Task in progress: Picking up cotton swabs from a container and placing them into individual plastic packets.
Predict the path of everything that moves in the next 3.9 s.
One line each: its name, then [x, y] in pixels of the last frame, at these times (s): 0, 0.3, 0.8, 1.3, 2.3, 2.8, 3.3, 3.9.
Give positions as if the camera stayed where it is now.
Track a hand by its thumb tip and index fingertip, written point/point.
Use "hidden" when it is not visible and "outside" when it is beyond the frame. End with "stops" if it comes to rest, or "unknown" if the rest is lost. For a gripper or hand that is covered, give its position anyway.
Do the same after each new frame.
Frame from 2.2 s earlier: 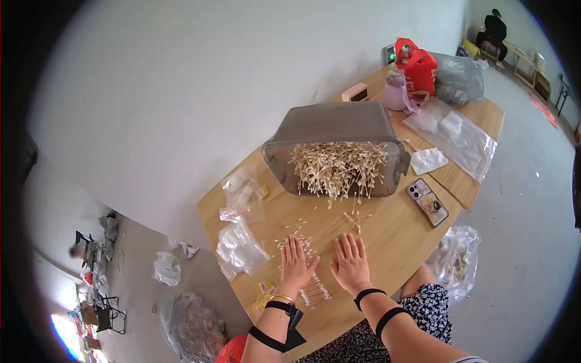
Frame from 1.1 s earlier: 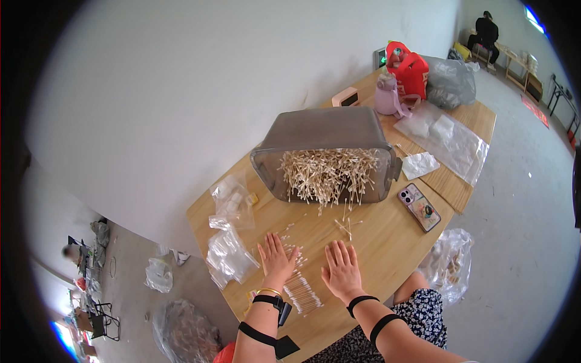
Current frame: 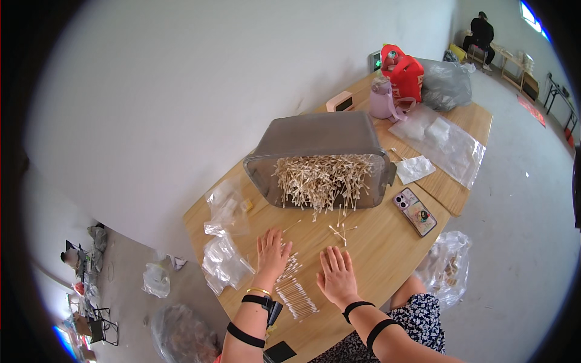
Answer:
left hand: [290, 244]/[278, 230] [291, 244]/[283, 230] [270, 256]/[265, 249] [297, 282]/[280, 265] unknown

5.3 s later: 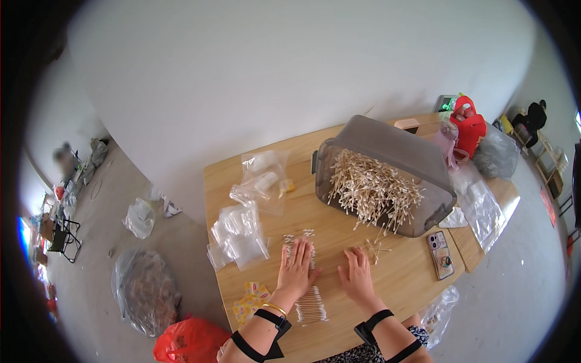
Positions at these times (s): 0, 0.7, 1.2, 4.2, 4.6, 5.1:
left hand: [321, 268]/[310, 243] [323, 255]/[301, 232] unknown
right hand: [340, 268]/[347, 250] [330, 273]/[344, 252] stops

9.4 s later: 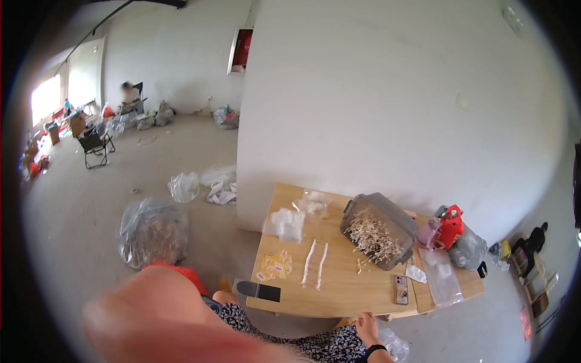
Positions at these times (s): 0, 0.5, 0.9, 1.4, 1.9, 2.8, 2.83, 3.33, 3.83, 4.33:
left hand: outside outside outside [311, 356]/outside [320, 273]/[308, 265] [295, 306]/[294, 303] [296, 305]/[295, 301] [309, 306]/[304, 286] [310, 304]/[303, 284] [309, 302]/[297, 282]
right hand: [358, 321]/[359, 315] [356, 321]/[357, 316] [356, 322]/[357, 317] [355, 323]/[356, 318] [340, 309]/[342, 306] [311, 283]/[311, 281] [311, 283]/[311, 282] [316, 288]/[316, 285] [314, 301]/[324, 285] [302, 302]/[314, 285]

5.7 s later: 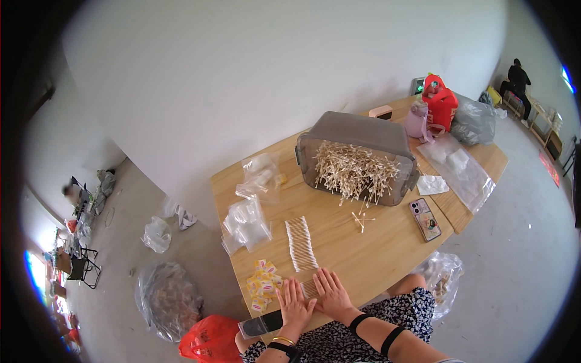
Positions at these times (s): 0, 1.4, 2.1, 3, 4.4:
small bunch of cotton swabs: [309, 289] hidden hidden hidden [277, 318]
small yellow and white label: [257, 308] [261, 304] [252, 294] [283, 309] [268, 318]
left hand: [315, 299]/[295, 281] [261, 305]/[248, 306] [256, 294]/[254, 298] [280, 311]/[275, 309] [270, 320]/[267, 323]

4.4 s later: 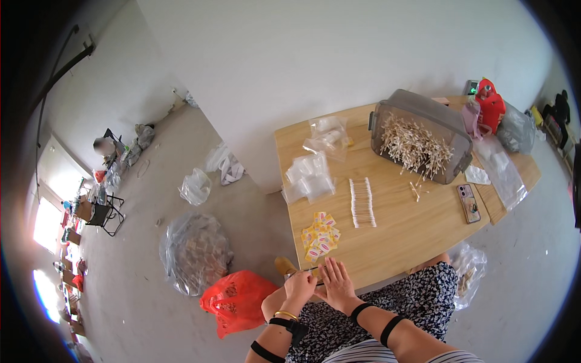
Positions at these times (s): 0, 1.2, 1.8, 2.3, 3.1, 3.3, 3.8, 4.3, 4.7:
left hand: [313, 277]/[309, 281] [307, 272]/[307, 277] [314, 265]/[313, 265] [317, 267]/[314, 265] stops
right hand: [314, 291]/[322, 265] [320, 290]/[328, 263] [330, 280]/[335, 257] [329, 282]/[334, 261] [331, 281]/[337, 260] [335, 280]/[341, 258] stops

